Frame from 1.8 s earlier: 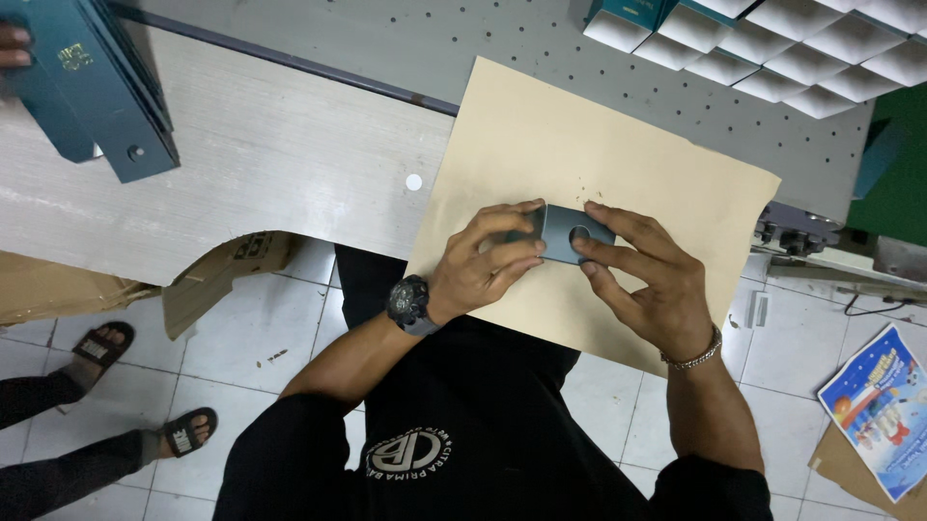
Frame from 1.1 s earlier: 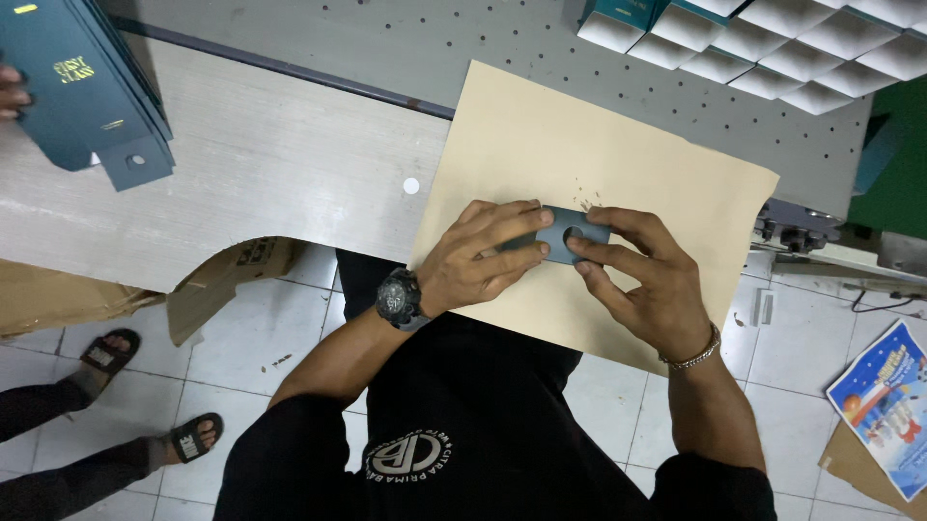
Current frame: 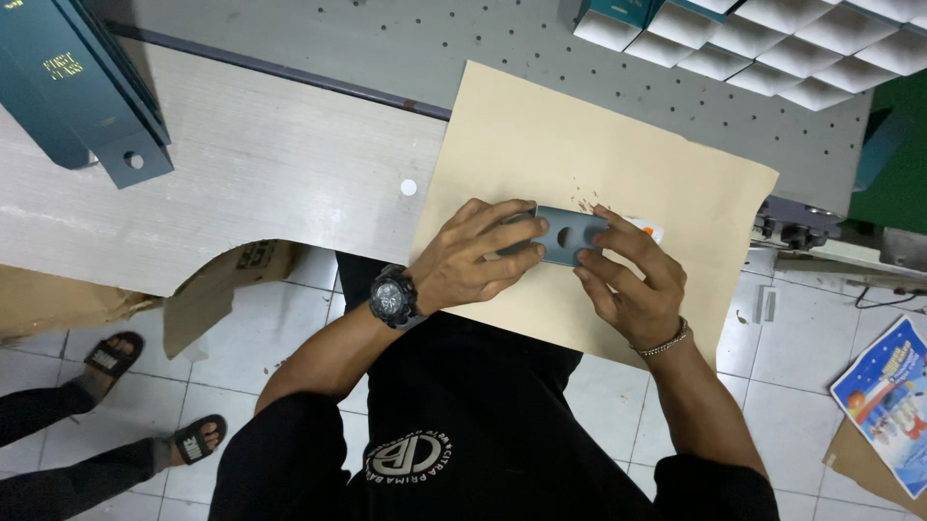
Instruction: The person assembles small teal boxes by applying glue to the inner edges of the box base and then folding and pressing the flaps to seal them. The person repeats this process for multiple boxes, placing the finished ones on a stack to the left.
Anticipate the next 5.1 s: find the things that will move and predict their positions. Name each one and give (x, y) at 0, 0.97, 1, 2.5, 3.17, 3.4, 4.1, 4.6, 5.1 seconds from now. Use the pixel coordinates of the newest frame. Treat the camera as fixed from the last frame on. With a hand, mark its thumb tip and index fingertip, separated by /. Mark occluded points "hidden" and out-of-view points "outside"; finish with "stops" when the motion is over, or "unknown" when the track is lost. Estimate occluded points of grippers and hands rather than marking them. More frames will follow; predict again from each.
small teal box: (562, 236) (565, 236) (565, 235) (560, 237) (546, 226) (554, 224) (580, 214) (570, 202) (564, 191)
left hand: (536, 256)/(543, 260) (540, 259)/(545, 257) (540, 259)/(545, 257) (538, 260)/(557, 263) (566, 297)/(582, 292) (564, 301)/(585, 304) (558, 296)/(519, 200) (547, 281)/(527, 189) (549, 282)/(527, 177)
right hand: (576, 263)/(578, 259) (568, 267)/(580, 257) (568, 267)/(579, 257) (562, 266)/(574, 256) (568, 303)/(625, 287) (572, 320)/(654, 298) (554, 295)/(671, 341) (578, 311)/(662, 267) (572, 278)/(616, 238)

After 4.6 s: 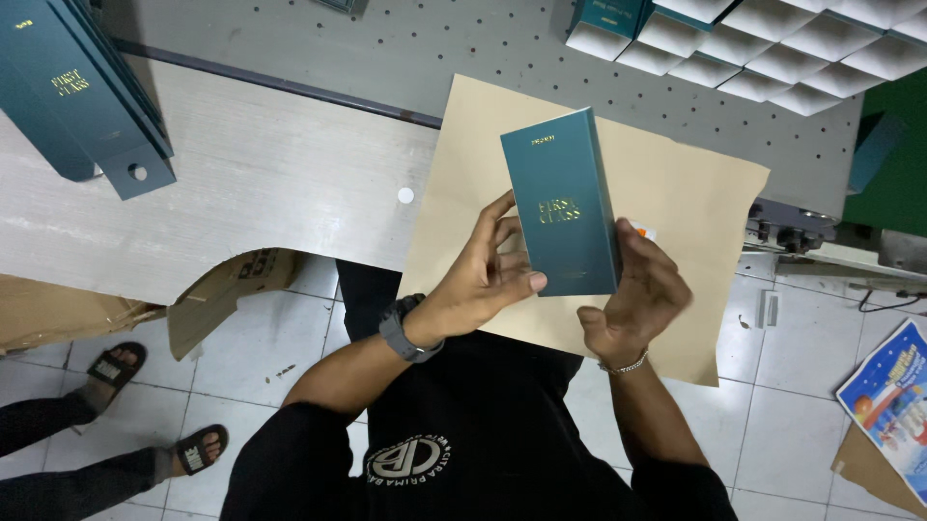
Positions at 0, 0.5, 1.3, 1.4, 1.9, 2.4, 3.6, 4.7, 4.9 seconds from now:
small teal box: (561, 204) (556, 193) (530, 112) (558, 34) outside outside stops
small teal box: hidden hidden hidden hidden hidden hidden outside (347, 12) (347, 5)
stack of flat teal box blanks: hidden outside outside outside outside outside outside (303, 21) (306, 20)
left hand: (540, 282)/(520, 193) (541, 283)/(519, 181) (437, 47)/outside (430, 53)/(404, 18) (494, 144)/(498, 120) (418, 17)/outside outside (374, 97)/outside (348, 100)/outside
right hand: (571, 311)/(653, 267) (565, 279)/(607, 240) (571, 156)/(584, 171) (575, 97)/(592, 119) outside/(595, 1) outside/(599, 1) outside (402, 67)/(422, 46) (413, 67)/outside

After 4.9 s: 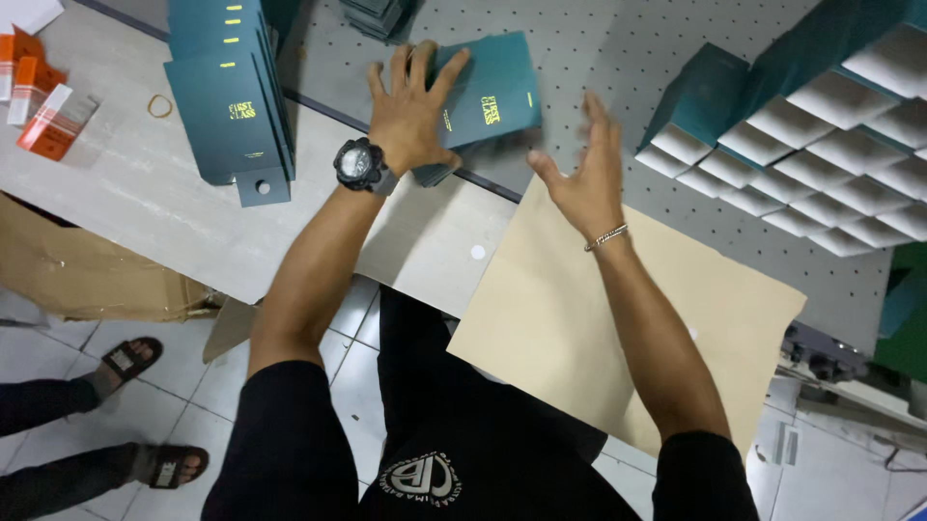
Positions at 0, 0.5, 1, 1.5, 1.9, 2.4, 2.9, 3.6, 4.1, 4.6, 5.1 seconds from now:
small teal box: (481, 98) (552, 167) (653, 245) (646, 270) (650, 287) (635, 290) (645, 267) (619, 295) (631, 299) (639, 312) (634, 312)
stack of flat teal box blanks: (475, 107) (492, 109) (502, 129) (467, 101) (475, 96) (473, 91) (480, 110) stops
left hand: (457, 166)/(463, 53) (491, 182)/(501, 70) (466, 182)/(512, 94) (418, 110)/(499, 102) (451, 112)/(479, 97) (532, 121)/(485, 55) (603, 220)/(577, 123) (623, 297)/(597, 299) (612, 321)/(620, 288) (620, 347)/(626, 316) (603, 332)/(609, 328)
right hand: (528, 154)/(587, 94) (557, 171)/(582, 165) (668, 262)/(678, 236) (659, 288)/(664, 263) (663, 307)/(675, 279) (647, 311)/(658, 281) (636, 302)/(657, 304) (583, 314)/(615, 309) (622, 342)/(681, 319) (626, 348)/(645, 342) (639, 337)/(634, 332)

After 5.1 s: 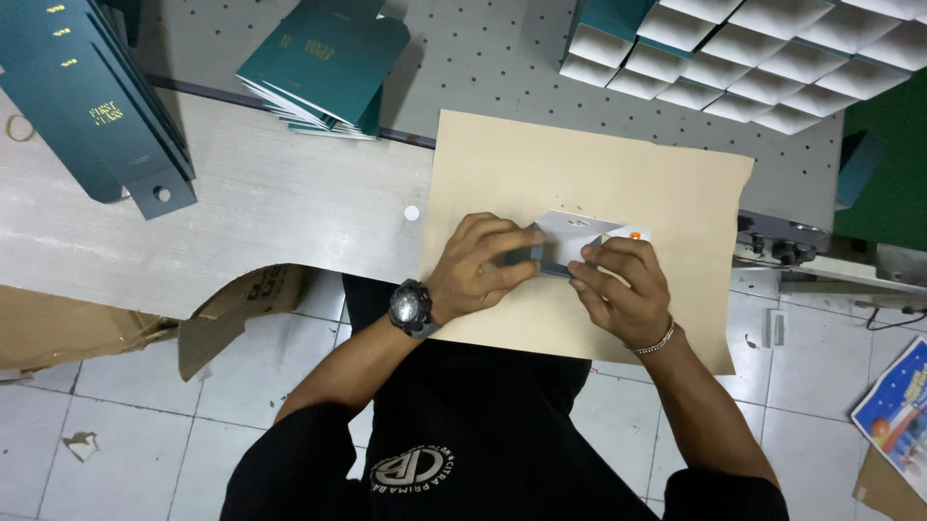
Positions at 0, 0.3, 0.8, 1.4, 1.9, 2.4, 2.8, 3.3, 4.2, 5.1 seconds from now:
small white glue bottle: (632, 236) (632, 236) (629, 233) (628, 231) (691, 258) (621, 272) (611, 273) (609, 275) (630, 287) (664, 289)
right hand: (577, 270)/(571, 266) (574, 282)/(607, 243) (587, 258)/(578, 233) (634, 231)/(644, 211) (673, 265)/(701, 249) (614, 276)/(622, 263) (613, 271)/(609, 265) (613, 272)/(608, 267) (628, 287)/(628, 277) (662, 287)/(673, 281)

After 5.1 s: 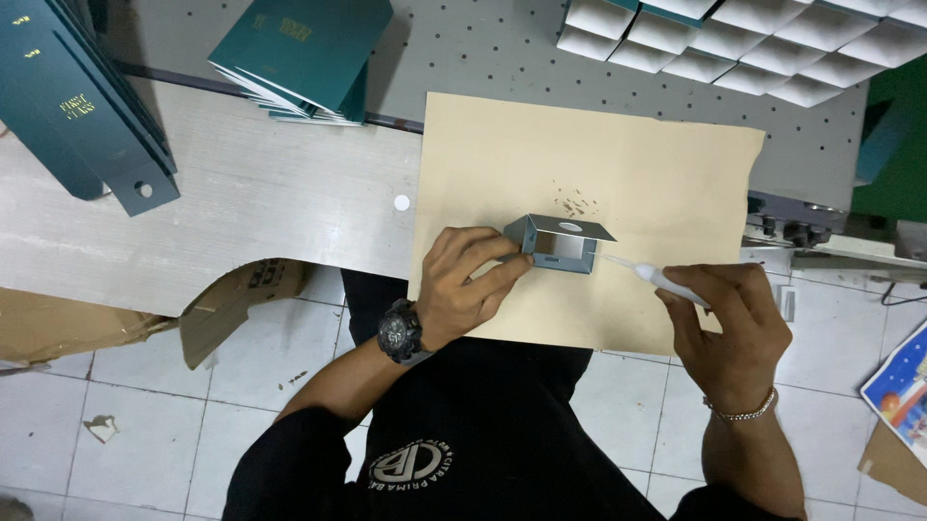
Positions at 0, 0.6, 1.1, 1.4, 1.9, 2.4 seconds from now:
small white glue bottle: (666, 282) (666, 278) (701, 255) (642, 241) (646, 256) hidden
right hand: (665, 279)/(676, 273) (664, 272)/(672, 268) (692, 256)/(707, 243) (632, 241)/(646, 232) (625, 255)/(592, 222) (578, 264)/(565, 257)

